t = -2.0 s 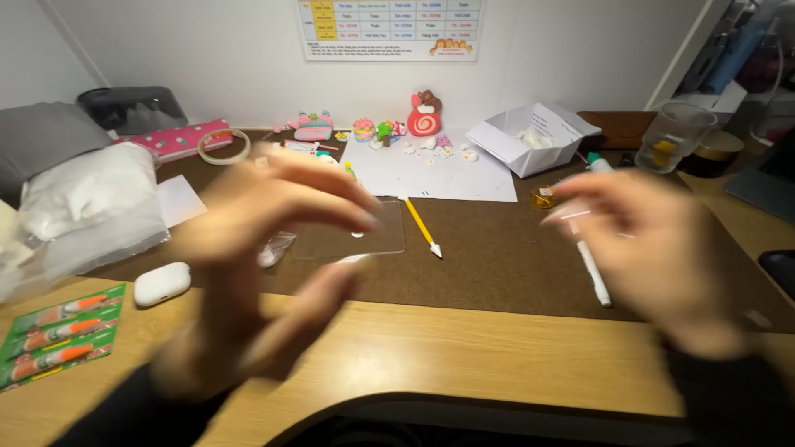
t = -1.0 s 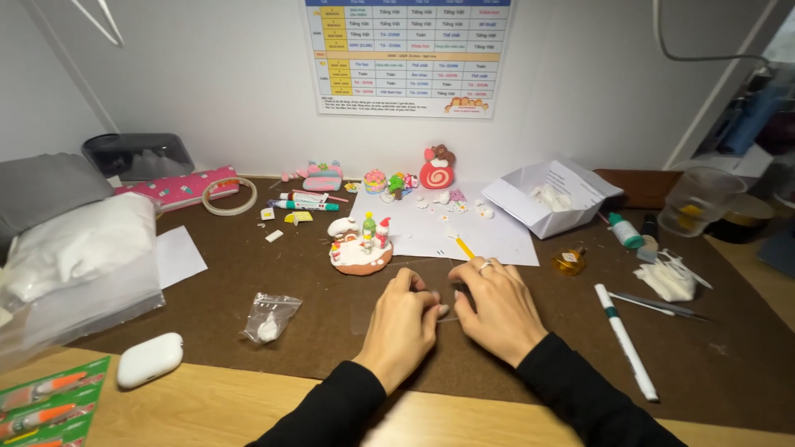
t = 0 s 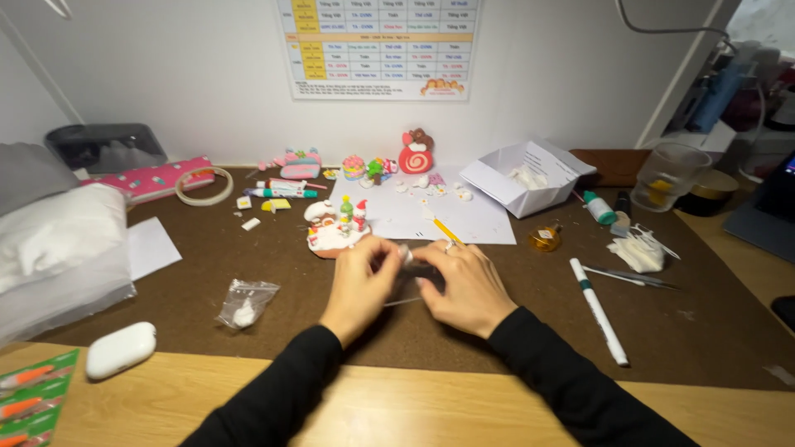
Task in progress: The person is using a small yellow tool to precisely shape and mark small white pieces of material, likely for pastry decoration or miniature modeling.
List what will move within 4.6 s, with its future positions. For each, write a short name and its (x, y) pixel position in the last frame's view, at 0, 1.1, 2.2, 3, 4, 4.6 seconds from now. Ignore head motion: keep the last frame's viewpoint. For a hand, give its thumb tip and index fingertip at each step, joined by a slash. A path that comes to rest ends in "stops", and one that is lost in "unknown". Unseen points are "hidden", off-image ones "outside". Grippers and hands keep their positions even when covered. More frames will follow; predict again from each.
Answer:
small white clay piece: (405, 253) (417, 268) (415, 267) (422, 273) hidden (404, 263)
left hand: (402, 251)/(400, 258) (416, 272)/(411, 268) (420, 274)/(427, 285) (427, 275)/(430, 244) (399, 251)/(403, 260) (412, 262)/(415, 258)
right hand: (423, 283)/(415, 260) (421, 275)/(413, 255) (416, 273)/(405, 263) (425, 250)/(425, 282) (420, 243)/(422, 278) (418, 253)/(418, 280)

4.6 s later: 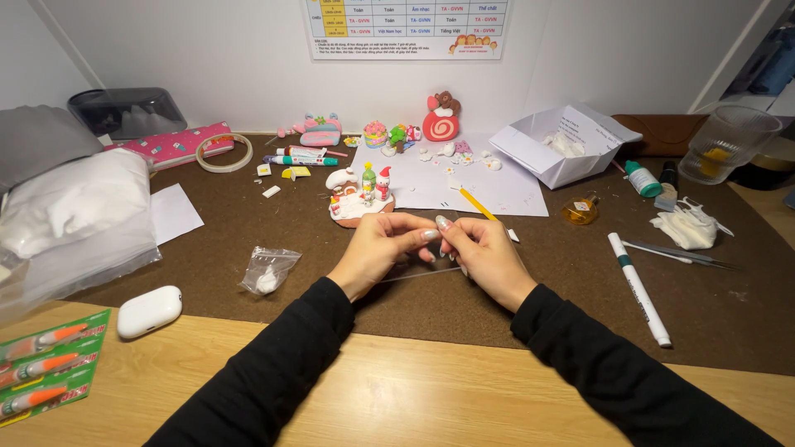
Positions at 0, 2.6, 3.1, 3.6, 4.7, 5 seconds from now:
small white clay piece: (436, 231) hidden hidden hidden (413, 235) (411, 236)
left hand: (438, 233)/(441, 229) (196, 218)/(216, 206) unknown

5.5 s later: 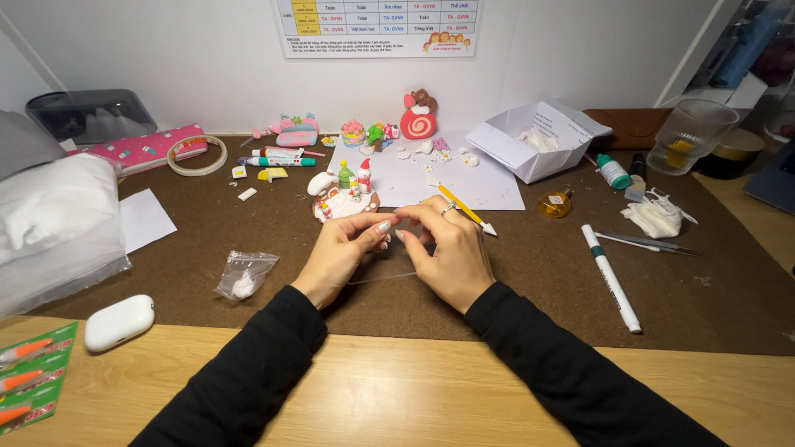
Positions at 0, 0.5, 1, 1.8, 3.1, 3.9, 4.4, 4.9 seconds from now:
left hand: (390, 223)/(398, 215) (383, 213)/(385, 232) (394, 223)/(381, 237) (394, 222)/(395, 227) (391, 223)/(394, 229) (394, 220)/(385, 244) (393, 205)/(409, 219) (388, 220)/(387, 228)
right hand: (403, 232)/(397, 217) (405, 231)/(397, 220) (406, 232)/(396, 222) (405, 235)/(396, 222) (404, 232)/(392, 218) (390, 241)/(389, 230) (397, 221)/(393, 200) (400, 232)/(392, 200)

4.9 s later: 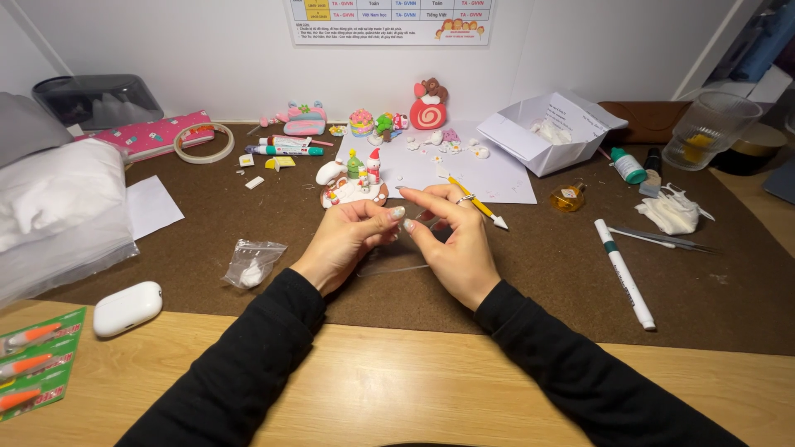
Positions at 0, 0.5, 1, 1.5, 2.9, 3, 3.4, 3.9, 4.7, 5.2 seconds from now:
left hand: (398, 211)/(396, 219) (405, 215)/(400, 233) (388, 231)/(384, 197) (401, 253)/(403, 222) stops
right hand: (410, 223)/(402, 191) (405, 232)/(394, 222) (430, 223)/(427, 221) (417, 251)/(425, 222) (427, 237)/(432, 220) (433, 245)/(435, 230) (427, 253)/(428, 237) (428, 240)/(434, 225) (422, 257)/(429, 239) (417, 255)/(426, 237)

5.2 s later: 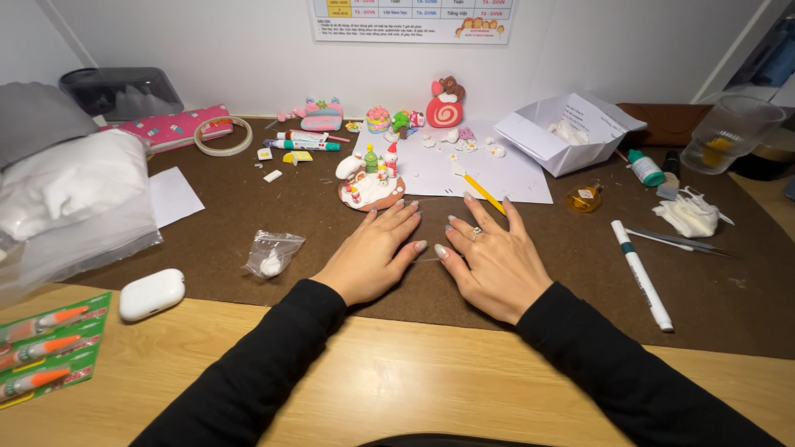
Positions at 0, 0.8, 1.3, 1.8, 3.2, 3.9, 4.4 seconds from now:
yellow sculpting tool with white tips: (486, 195) (486, 195) (486, 195) (486, 195) (526, 176) (526, 203) (514, 212)
left hand: (422, 245)/(420, 216) (421, 244)/(420, 217) (427, 234)/(437, 216) (458, 254)/(458, 231) (448, 255)/(442, 222) (449, 256)/(441, 224) (447, 254)/(433, 192)
right hand: (439, 250)/(446, 233) (458, 232)/(453, 225) (504, 195)/(496, 186) (515, 196)/(512, 188) (517, 202)/(496, 179) (526, 184)/(509, 183) (495, 212)/(488, 207)

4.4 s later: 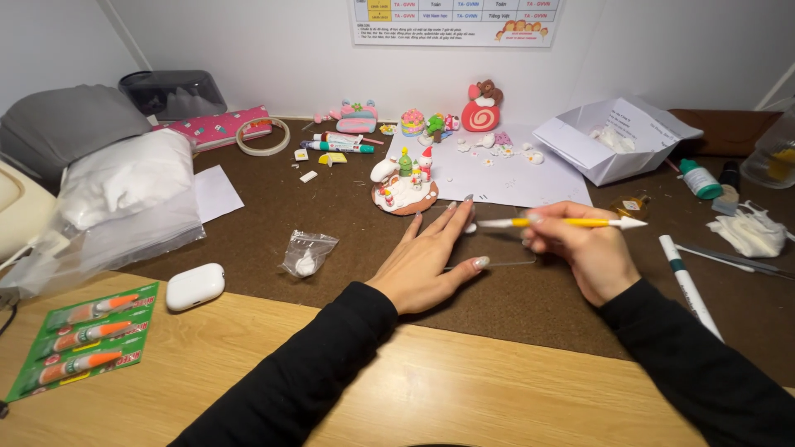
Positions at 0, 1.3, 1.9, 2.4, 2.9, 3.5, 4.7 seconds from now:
yellow sculpting tool with white tips: (553, 222) (528, 244) stops
left hand: (482, 264)/(468, 200) (484, 276)/(461, 234) stops
right hand: (532, 222)/(525, 216) (492, 241)/(488, 234) (499, 236)/(494, 236) (498, 240)/(492, 243) stops

